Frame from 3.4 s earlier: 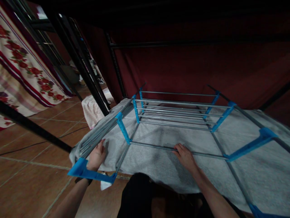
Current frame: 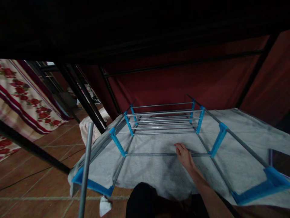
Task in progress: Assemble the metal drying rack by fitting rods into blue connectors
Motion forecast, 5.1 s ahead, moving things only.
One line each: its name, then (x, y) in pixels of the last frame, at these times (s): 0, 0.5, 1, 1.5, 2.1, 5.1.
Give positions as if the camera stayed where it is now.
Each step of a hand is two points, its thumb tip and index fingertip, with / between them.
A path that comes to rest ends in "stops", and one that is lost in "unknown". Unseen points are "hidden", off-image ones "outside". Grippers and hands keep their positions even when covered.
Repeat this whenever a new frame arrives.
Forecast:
grey metal rod: hidden (160, 163) (163, 148) (164, 133) (166, 131) (167, 134)
right hand: (178, 149)/(173, 147) (189, 140)/(185, 139) (197, 132)/(194, 133) (196, 130)/(193, 130) (200, 131)/(197, 129) unknown

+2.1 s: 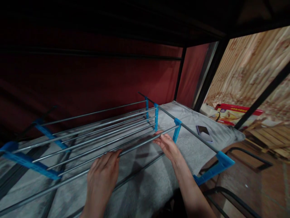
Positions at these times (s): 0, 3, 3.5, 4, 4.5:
grey metal rod: (120, 154) (121, 160) (121, 160) (109, 164) (113, 159)
metal rack frame with blue connectors: (122, 143) hidden hidden (118, 147) (120, 146)
left hand: (118, 158)/(121, 151) (115, 169)/(123, 157) (115, 168)/(122, 157) (112, 167)/(121, 155) (109, 167)/(119, 155)

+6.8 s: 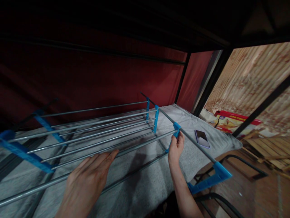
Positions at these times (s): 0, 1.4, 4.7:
grey metal rod: (116, 156) (109, 159) (117, 147)
metal rack frame with blue connectors: (120, 143) (118, 143) (107, 142)
left hand: (104, 166)/(117, 153) (112, 163)/(115, 155) outside
right hand: (174, 136)/(176, 131) (171, 137)/(179, 128) (174, 128)/(175, 125)

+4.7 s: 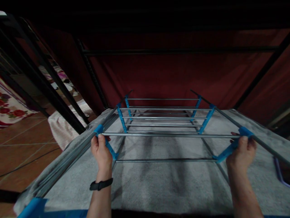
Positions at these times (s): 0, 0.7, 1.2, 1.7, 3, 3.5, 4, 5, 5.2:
grey metal rod: (171, 135) (167, 135) (158, 133) (156, 132) (176, 142) (174, 140) (174, 139) (170, 138) (170, 137)
metal rack frame with blue connectors: (164, 128) (163, 128) (165, 128) (169, 129) (165, 129) (163, 130) (162, 129) (158, 129) (159, 129)
right hand: (242, 138)/(242, 134) (247, 139)/(241, 133) (233, 139)/(233, 136) (229, 140)/(230, 140) unknown

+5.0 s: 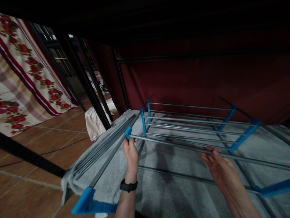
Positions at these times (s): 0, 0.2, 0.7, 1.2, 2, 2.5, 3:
grey metal rod: (193, 148) (193, 148) (194, 149) (194, 149) (205, 151) stops
left hand: (132, 137)/(134, 139) (130, 139)/(133, 139) (131, 137)/(133, 133) (133, 137)/(131, 130) (129, 137)/(135, 139) (126, 140)/(140, 145) unknown
right hand: (213, 152)/(212, 153) (214, 152)/(212, 153) (215, 152)/(214, 154) (217, 152)/(214, 155) (199, 161)/(195, 156) (180, 177)/(173, 173) (183, 172)/(172, 167)

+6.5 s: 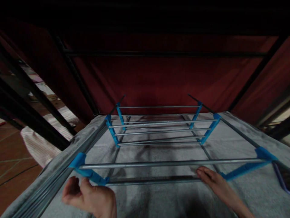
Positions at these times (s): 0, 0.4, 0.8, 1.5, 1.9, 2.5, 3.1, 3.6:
metal rack frame with blue connectors: (161, 140) (161, 141) (160, 141) (157, 140) (151, 139) (155, 141) (160, 144) (160, 144)
left hand: (89, 176)/(75, 182) (101, 176)/(101, 178) (131, 159)/(129, 156) (118, 146)/(112, 144) (121, 143)/(113, 136) (127, 149)/(128, 144) (135, 164)/(135, 159) outside
right hand: (199, 173)/(198, 175) (185, 172)/(181, 173) (184, 172)/(180, 175) (161, 149)/(155, 148) (130, 128)/(127, 123) (135, 131)/(128, 125) (169, 199)/(159, 188) (173, 160)/(161, 156)

